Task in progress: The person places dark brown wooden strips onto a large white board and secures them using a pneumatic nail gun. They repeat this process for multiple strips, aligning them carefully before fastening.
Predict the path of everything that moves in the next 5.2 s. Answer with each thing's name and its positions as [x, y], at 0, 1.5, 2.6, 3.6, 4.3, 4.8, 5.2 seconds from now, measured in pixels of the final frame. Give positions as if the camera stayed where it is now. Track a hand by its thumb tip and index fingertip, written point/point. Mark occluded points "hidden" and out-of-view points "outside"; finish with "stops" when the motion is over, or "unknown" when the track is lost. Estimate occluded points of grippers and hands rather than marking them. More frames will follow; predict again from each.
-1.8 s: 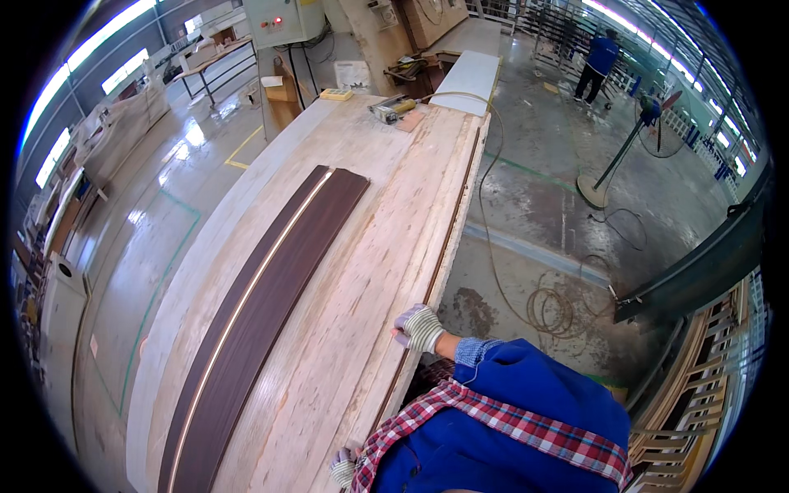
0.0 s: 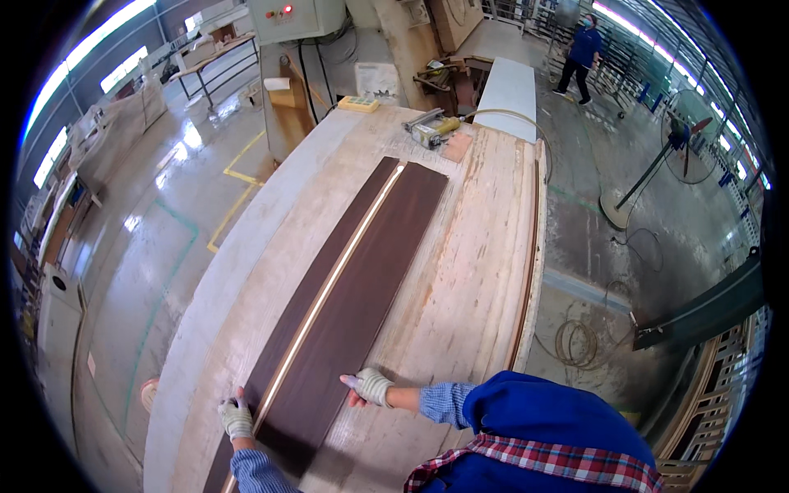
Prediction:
long dark brown panel with white back: [323, 339] [426, 330] [418, 325] [399, 373] [403, 349] [405, 314] [420, 303]
left hand: [239, 389]/[237, 403] [393, 398]/[372, 399] [376, 483]/[345, 481] [360, 464]/[340, 454] [362, 455]/[338, 449] [433, 276]/[416, 268] [462, 203]/[447, 199]
right hand: [340, 375]/[349, 398] [489, 384]/[480, 359] [445, 267]/[438, 242] [433, 262]/[424, 236] [431, 263]/[424, 235] [447, 249]/[438, 224] [465, 149]/[462, 135]

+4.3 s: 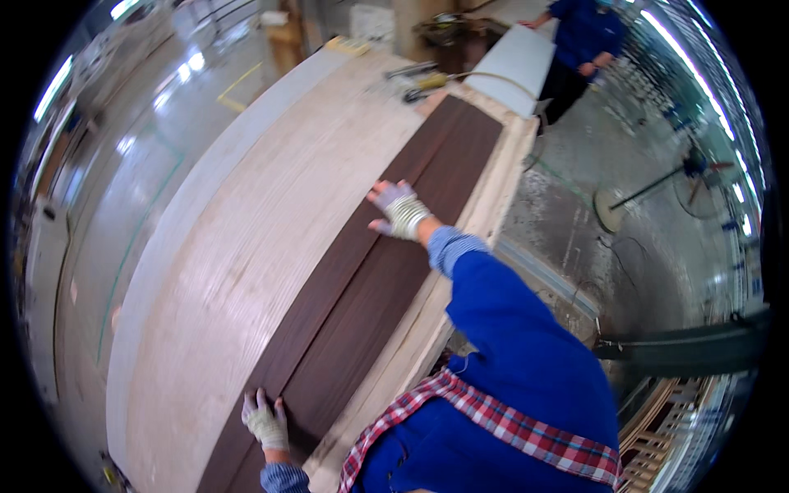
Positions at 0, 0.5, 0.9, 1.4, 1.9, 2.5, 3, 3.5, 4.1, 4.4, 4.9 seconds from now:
long dark brown panel with white back: [345, 302] [343, 278] [355, 280] [365, 298] [366, 293] [365, 292] [327, 313] [226, 441] stops
yellow and silver pneumatic nail gun: [417, 83] [417, 83] [417, 83] [408, 83] [491, 81] [487, 84] [545, 152] [453, 360] outside outside outside
left hand: [279, 401]/[258, 391] [373, 239]/[357, 228] [426, 166]/[411, 160] [430, 167]/[415, 160] [429, 166]/[413, 160] [428, 162]/[413, 157] [459, 174]/[436, 167] [411, 415]/[396, 420] outside outside outside
right hand: [374, 225]/[373, 195] [388, 215]/[386, 186] [446, 110]/[447, 95] [413, 93]/[403, 84] [489, 92]/[493, 93] [485, 94]/[487, 95] [532, 157]/[520, 146] [457, 358]/[449, 347] outside outside outside

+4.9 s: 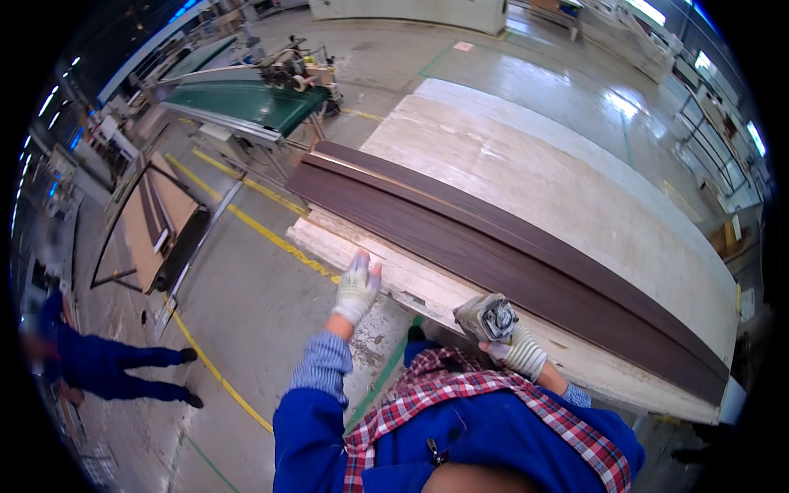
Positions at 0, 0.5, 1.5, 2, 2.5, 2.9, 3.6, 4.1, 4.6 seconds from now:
long dark brown panel with white back: [549, 274] [507, 269] [521, 273] [512, 283] [536, 281] [623, 310] [623, 310] [623, 310] [623, 333]
yellow and silver pneumatic nail gun: [491, 325] [448, 253] [303, 124] [300, 121] [374, 168] [493, 452] [544, 482] [630, 486] [704, 441]
left hand: [377, 272]/[364, 257] [378, 197]/[362, 181] [383, 189]/[377, 176] [380, 189]/[375, 178] [362, 185]/[359, 175] [421, 232]/[413, 219] [690, 337]/[676, 352] [679, 405]/[672, 406] [692, 351]/[694, 338]
right hand: [480, 345]/[479, 329] [451, 291]/[458, 273] [332, 143]/[338, 143] [321, 147]/[325, 146] [386, 207]/[394, 205] [472, 433]/[478, 436] [525, 470]/[519, 475] [615, 481]/[614, 483] [687, 451]/[694, 447]

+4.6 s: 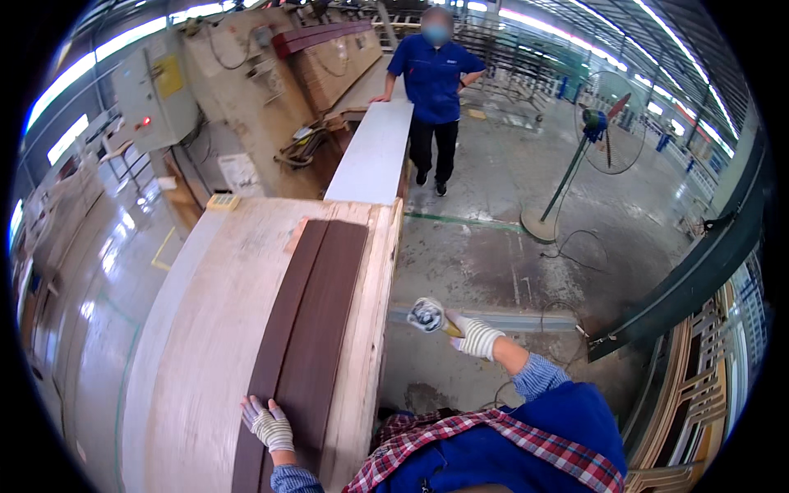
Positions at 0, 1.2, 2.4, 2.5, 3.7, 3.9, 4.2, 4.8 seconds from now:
long dark brown panel with white back: [293, 394] [339, 433] [301, 475] [294, 476] [338, 428] [367, 408] [346, 410] [339, 418]
yellow and silver pneumatic nail gun: [436, 320] [262, 238] stops
left hand: [271, 403]/[252, 398] [266, 376]/[265, 382] [309, 432]/[315, 454] [308, 421]/[313, 444] [294, 483]/[300, 480] outside outside outside
right hand: [453, 343]/[447, 310] [259, 255]/[262, 250] [294, 317]/[291, 298] [298, 308]/[293, 291] [378, 269]/[349, 283] [380, 296]/[361, 308] [370, 320]/[351, 327] [365, 339]/[346, 346]

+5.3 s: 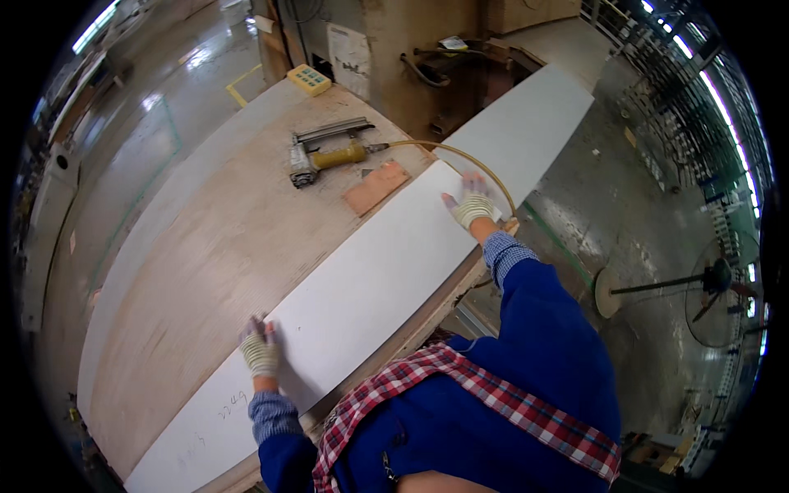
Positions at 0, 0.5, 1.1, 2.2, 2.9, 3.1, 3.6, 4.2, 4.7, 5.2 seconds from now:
long dark brown panel with white back: [314, 335] [330, 331] [346, 332] [182, 441] stops
yellow and silver pneumatic nail gun: [328, 152] [328, 152] [328, 152] [336, 294] [179, 475] [167, 486] outside [139, 491] outside outside
small notched wooden guide block: [376, 187] [376, 187] [383, 187] [294, 487] outside outside outside outside stops
left hand: [261, 331]/[249, 331] [278, 342]/[270, 352] [376, 218]/[360, 196] [319, 491]/[302, 475] outside outside outside outside outside outside
right hand: [443, 201]/[463, 178] [452, 213]/[477, 189] [462, 199]/[478, 174] [354, 295]/[364, 281] [185, 478]/[189, 469] [173, 490]/[174, 482] outside/[161, 491] outside/[140, 485] outside outside

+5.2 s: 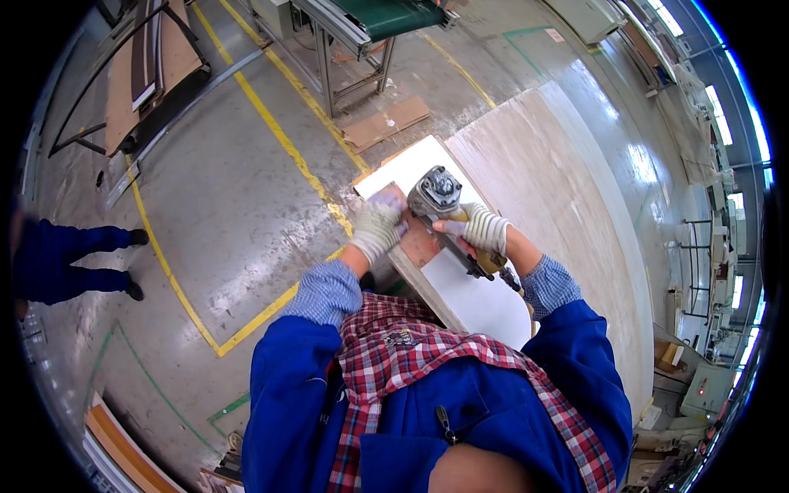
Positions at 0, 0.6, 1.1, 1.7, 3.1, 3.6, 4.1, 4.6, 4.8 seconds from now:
yellow and silver pneumatic nail gun: [450, 216] [491, 281] [526, 344] [552, 387] [578, 433] [581, 444] [586, 452] [588, 459] [589, 461]
small notched wooden guide block: [408, 229] [445, 284] [486, 340] [518, 382] [553, 430] [561, 442] [567, 450] [571, 458] [573, 460]
left hand: [404, 226]/[398, 212] [438, 271]/[435, 250] [477, 332]/[475, 312] [506, 381]/[509, 363] [546, 433]/[543, 424] [554, 446]/[552, 437] [561, 456]/[560, 446] [565, 464]/[566, 454] [566, 466]/[567, 456]
right hand: [437, 229]/[451, 236] [483, 297]/[490, 300] [520, 361]/[521, 357] [547, 401]/[546, 397] [574, 443]/[573, 440] [578, 452]/[577, 449] [583, 460]/[582, 458] [585, 466]/[584, 464] [585, 468]/[585, 466]

